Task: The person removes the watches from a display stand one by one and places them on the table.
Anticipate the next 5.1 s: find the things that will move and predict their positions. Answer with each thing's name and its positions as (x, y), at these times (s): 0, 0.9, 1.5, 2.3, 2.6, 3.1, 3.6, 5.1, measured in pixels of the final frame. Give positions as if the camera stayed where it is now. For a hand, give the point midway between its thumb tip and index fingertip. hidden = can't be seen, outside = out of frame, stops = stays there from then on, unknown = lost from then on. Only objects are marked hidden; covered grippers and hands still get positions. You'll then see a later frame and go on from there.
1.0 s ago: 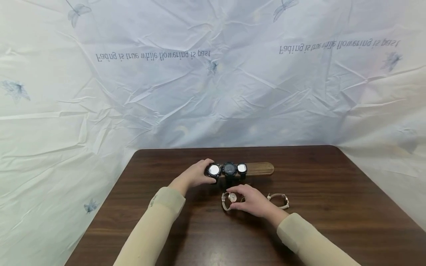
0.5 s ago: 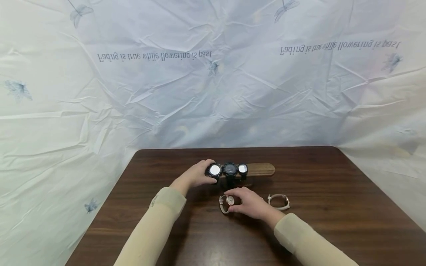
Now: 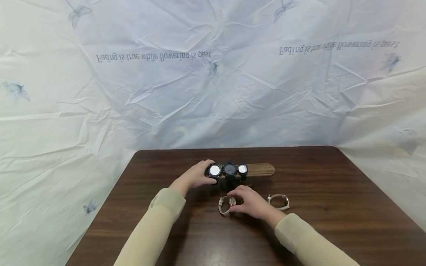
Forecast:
right hand: (230, 204) (232, 209) (232, 207) (250, 181) (258, 175) (262, 173) (252, 172) (244, 172)

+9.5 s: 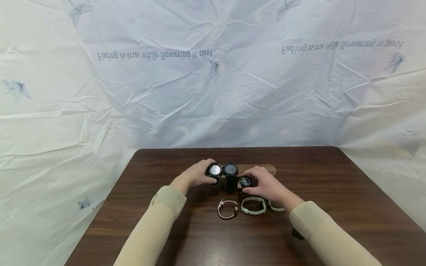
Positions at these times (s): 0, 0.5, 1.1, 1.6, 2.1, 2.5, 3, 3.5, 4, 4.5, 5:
black square-faced smartwatch: (245, 184) (238, 185) (240, 186) (246, 189) (243, 197) (237, 204) (234, 212) (233, 217) (231, 224) (228, 228) (227, 230)
right hand: (244, 184) (237, 186) (240, 186) (247, 189) (247, 196) (243, 204) (241, 211) (239, 216) (239, 222) (238, 228) (239, 230)

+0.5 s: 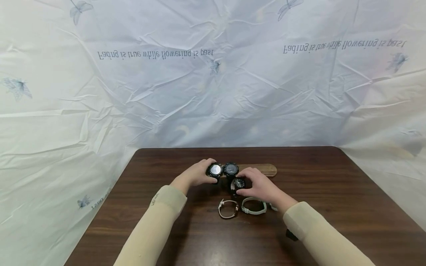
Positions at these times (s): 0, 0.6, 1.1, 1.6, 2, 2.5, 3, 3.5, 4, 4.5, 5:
black square-faced smartwatch: (238, 185) (241, 186) (246, 189) (244, 197) (238, 204) (235, 212) (233, 217) (232, 224) (228, 228) stops
right hand: (238, 186) (241, 186) (248, 189) (248, 196) (243, 204) (242, 211) (240, 216) (239, 222) (239, 228) stops

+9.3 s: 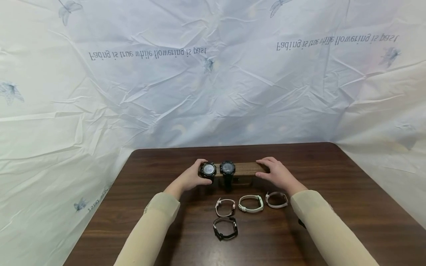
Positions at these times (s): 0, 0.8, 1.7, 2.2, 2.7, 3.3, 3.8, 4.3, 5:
large black round sports watch: (208, 170) (206, 170) (201, 174) (213, 181) (227, 191) (241, 200) (250, 207) (253, 213) (256, 220)
left hand: (210, 172) (208, 172) (204, 176) (217, 183) (231, 191) (246, 202) (255, 209) (260, 215) (263, 223)

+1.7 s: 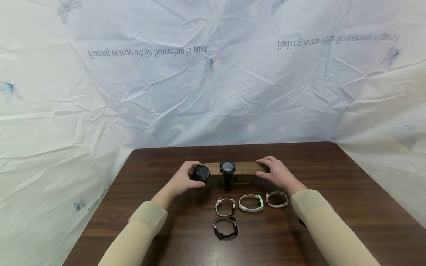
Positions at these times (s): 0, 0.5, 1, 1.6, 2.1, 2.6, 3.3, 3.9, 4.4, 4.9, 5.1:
large black round sports watch: (201, 174) (213, 181) (227, 191) (241, 199) (250, 207) (253, 213) (256, 220) (256, 225) (256, 226) stops
left hand: (205, 176) (217, 182) (231, 191) (247, 201) (256, 209) (260, 215) (263, 223) (263, 229) (262, 228) (260, 221) (259, 215)

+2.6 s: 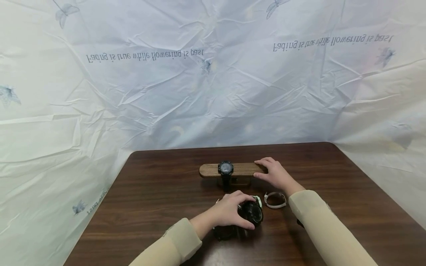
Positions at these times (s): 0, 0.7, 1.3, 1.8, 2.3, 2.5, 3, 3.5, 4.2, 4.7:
large black round sports watch: (251, 214) (254, 221) (254, 226) (254, 227) stops
left hand: (258, 215) (261, 223) (261, 230) (260, 229) (259, 221) (257, 216) (251, 205) (246, 197) (229, 172) (227, 170)

